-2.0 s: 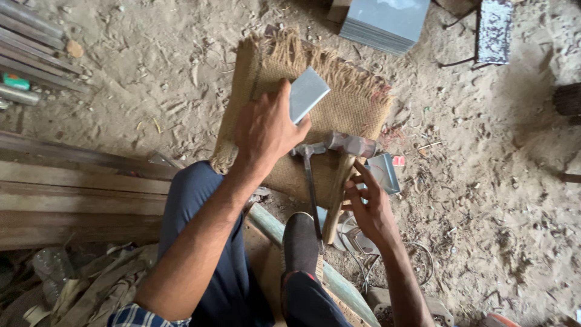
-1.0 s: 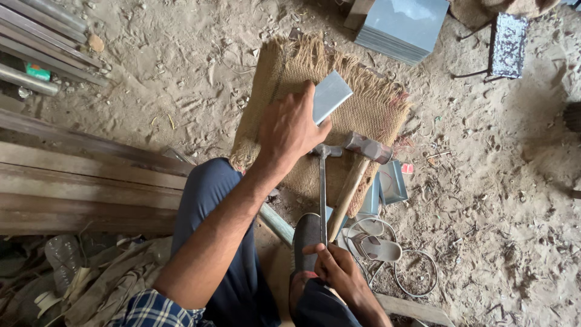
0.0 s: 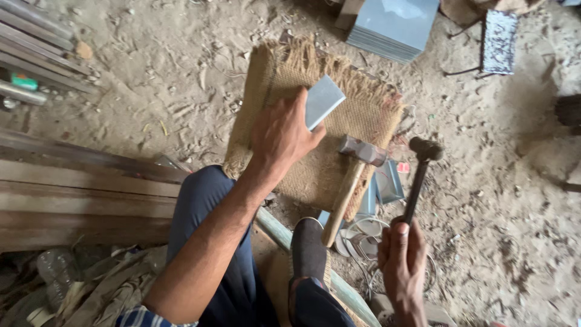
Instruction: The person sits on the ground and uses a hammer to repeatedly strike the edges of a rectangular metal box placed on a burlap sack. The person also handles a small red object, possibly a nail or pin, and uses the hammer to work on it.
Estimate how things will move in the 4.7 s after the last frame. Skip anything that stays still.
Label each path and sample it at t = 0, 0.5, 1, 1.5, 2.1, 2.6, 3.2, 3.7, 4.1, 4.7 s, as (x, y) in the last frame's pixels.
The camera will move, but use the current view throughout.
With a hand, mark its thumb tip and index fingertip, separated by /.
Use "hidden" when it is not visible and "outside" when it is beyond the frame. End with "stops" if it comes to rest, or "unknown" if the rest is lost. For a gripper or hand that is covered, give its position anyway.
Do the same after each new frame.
rectangular sheet-metal box: (319, 103) (305, 114) (309, 115) (310, 114) (311, 111) (310, 114) (310, 111) (302, 106) (306, 109) (305, 111)
ball-peen hammer with metal handle: (418, 179) (396, 140) (366, 140) (344, 109) (362, 98) (383, 103) (382, 96) (382, 90) (382, 85) (393, 82)
left hand: (322, 123)/(301, 85) (316, 129)/(295, 99) (316, 133)/(298, 103) (313, 131)/(296, 104) (314, 128)/(297, 108) (316, 132)/(296, 111) (321, 128)/(298, 117) (311, 122)/(288, 111) (313, 126)/(294, 103) (311, 129)/(292, 108)
right hand: (401, 222)/(385, 230) (397, 191)/(387, 204) (371, 190)/(374, 182) (366, 150)/(361, 156) (375, 151)/(372, 168) (378, 156)/(373, 171) (299, 226)/(299, 228) (307, 201)/(306, 200) (396, 152)/(390, 159) (393, 149)/(383, 161)

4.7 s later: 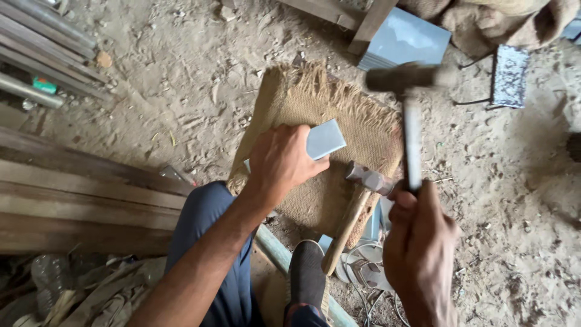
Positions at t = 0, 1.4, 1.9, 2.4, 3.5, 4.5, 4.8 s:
rectangular sheet-metal box: (319, 141) (318, 118) (323, 121) (322, 119) (325, 118) (305, 182) (306, 172)
ball-peen hammer with metal handle: (411, 123) (418, 188) (395, 172) (541, 227) (399, 160) (390, 200) (399, 190)
left hand: (324, 160)/(306, 138) (335, 153)/(290, 97) (338, 156)/(299, 98) (337, 152)/(296, 99) (339, 152)/(298, 95) (316, 180)/(289, 144) (313, 184)/(302, 171)
right hand: (410, 190)/(398, 201) (422, 241)/(410, 244) (393, 225)/(388, 231) (464, 260)/(446, 255) (407, 223)/(401, 231) (396, 252)/(385, 251) (404, 242)/(395, 243)

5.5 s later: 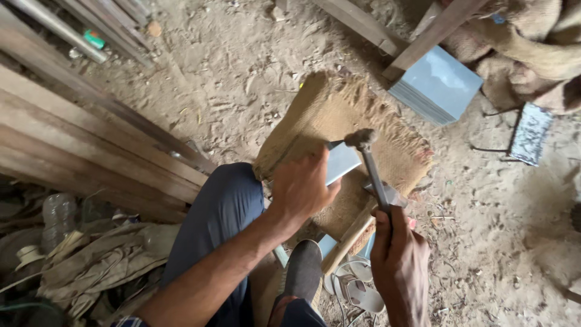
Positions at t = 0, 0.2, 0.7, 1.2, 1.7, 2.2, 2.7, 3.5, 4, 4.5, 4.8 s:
rectangular sheet-metal box: (336, 163) (335, 165) (336, 164) (336, 163) (337, 164) (327, 181) (347, 131) (352, 132) (352, 132) (312, 142) (310, 142)
ball-peen hammer with metal handle: (370, 166) (417, 176) (412, 181) (367, 160) (365, 166) (429, 191) (422, 204) (446, 211) (455, 239) (462, 249) (451, 247)
left hand: (336, 174)/(319, 151) (334, 180)/(315, 154) (334, 174)/(320, 154) (333, 170)/(319, 148) (334, 172)/(320, 152) (342, 192)/(310, 140) (362, 169)/(325, 100) (359, 167)/(335, 104) (356, 167)/(335, 103) (292, 124)/(300, 137) (282, 127)/(303, 141)
right hand: (385, 215)/(378, 221) (414, 230)/(403, 233) (408, 233)/(397, 238) (370, 208)/(367, 207) (368, 213)/(366, 215) (417, 240)/(398, 246) (416, 258)/(401, 261) (420, 264)/(410, 269) (430, 278)/(415, 282) (436, 293)/(414, 291) (429, 291)/(408, 290)

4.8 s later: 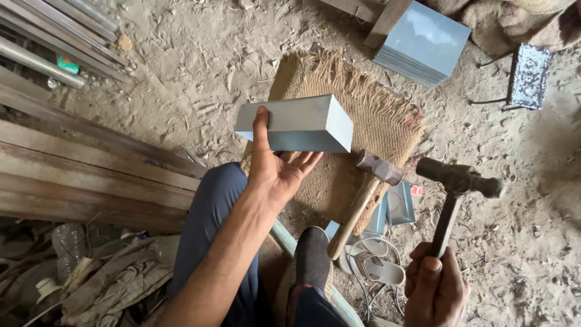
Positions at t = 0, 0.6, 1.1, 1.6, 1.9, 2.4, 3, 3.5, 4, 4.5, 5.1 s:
rectangular sheet-metal box: (296, 124) (293, 123) (306, 123) (327, 166) (322, 169) (323, 172) (330, 176) (312, 158) (308, 150) stops
ball-peen hammer with metal handle: (451, 207) (430, 210) (436, 208) (425, 201) (405, 179) (369, 159) (413, 178) (406, 188) outside (405, 167) (401, 162)
left hand: (262, 114)/(290, 125) (252, 116)/(283, 123) (327, 151)/(272, 105) (339, 195)/(302, 134) (327, 205)/(305, 139) (330, 205)/(306, 142) (330, 208)/(312, 145) (313, 158)/(320, 125) (307, 146)/(316, 121) (310, 136)/(311, 131) (312, 139)/(310, 122)
right hand: (434, 254)/(414, 256) (423, 254)/(406, 255) (428, 256)/(411, 257) (422, 251)/(409, 252) (424, 233)/(413, 237) (389, 215)/(390, 204) (422, 233)/(411, 248) (410, 243)/(400, 251) (512, 260)/(479, 248) (403, 220)/(394, 225) (394, 217)/(387, 222)

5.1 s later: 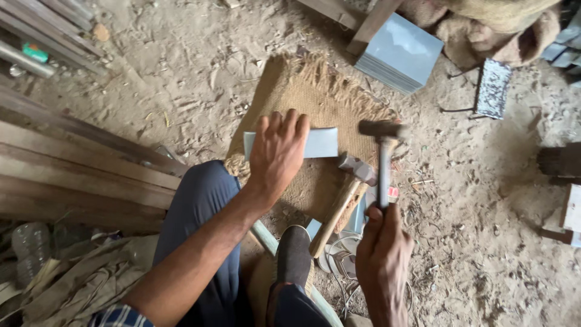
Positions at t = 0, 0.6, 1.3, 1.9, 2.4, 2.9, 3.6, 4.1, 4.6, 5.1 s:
rectangular sheet-metal box: (295, 144) (295, 137) (295, 137) (298, 141) (299, 137) (301, 140) (308, 131) (304, 150) (293, 146) (281, 134)
ball-peen hammer with metal handle: (384, 160) (391, 162) (363, 153) (357, 166) (361, 171) (345, 176) (369, 211) (344, 202) (351, 201) (339, 193)
left hand: (299, 136)/(297, 120) (294, 128)/(294, 117) (294, 123)/(295, 114) (296, 127)/(297, 121) (298, 127)/(297, 113) (300, 127)/(301, 110) (319, 149)/(306, 116) (286, 126)/(293, 125) (265, 122)/(278, 121) (292, 146)/(264, 119)
right hand: (377, 212)/(369, 217) (374, 215)/(365, 220) (352, 201)/(348, 199) (353, 215)/(345, 216) (356, 222)/(351, 217) (345, 220)/(342, 221) (360, 250)/(347, 252) (348, 241)/(338, 245) (352, 239)/(344, 244) (343, 227)/(341, 234)

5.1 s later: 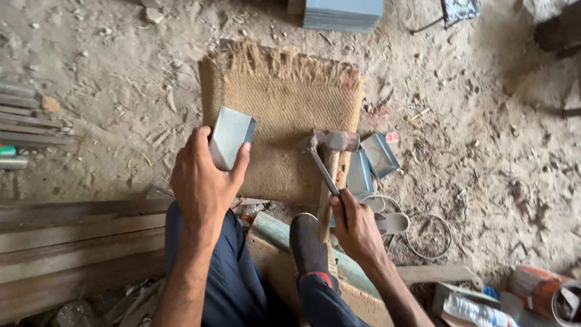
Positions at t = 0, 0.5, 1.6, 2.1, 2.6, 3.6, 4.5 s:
rectangular sheet-metal box: (231, 139) (239, 140) (239, 137) (244, 128) stops
left hand: (247, 145)/(208, 131) (258, 147)/(220, 141) (259, 147)/(220, 134) (261, 137)/(219, 122) (262, 137)/(226, 128) (257, 139)/(219, 123) (260, 139)/(224, 125)
right hand: (334, 198)/(337, 205) (330, 191)/(334, 200) (393, 162)/(389, 162) (375, 154)/(371, 148) (367, 157)/(364, 155) (382, 165)/(378, 157) (374, 164)/(363, 157)

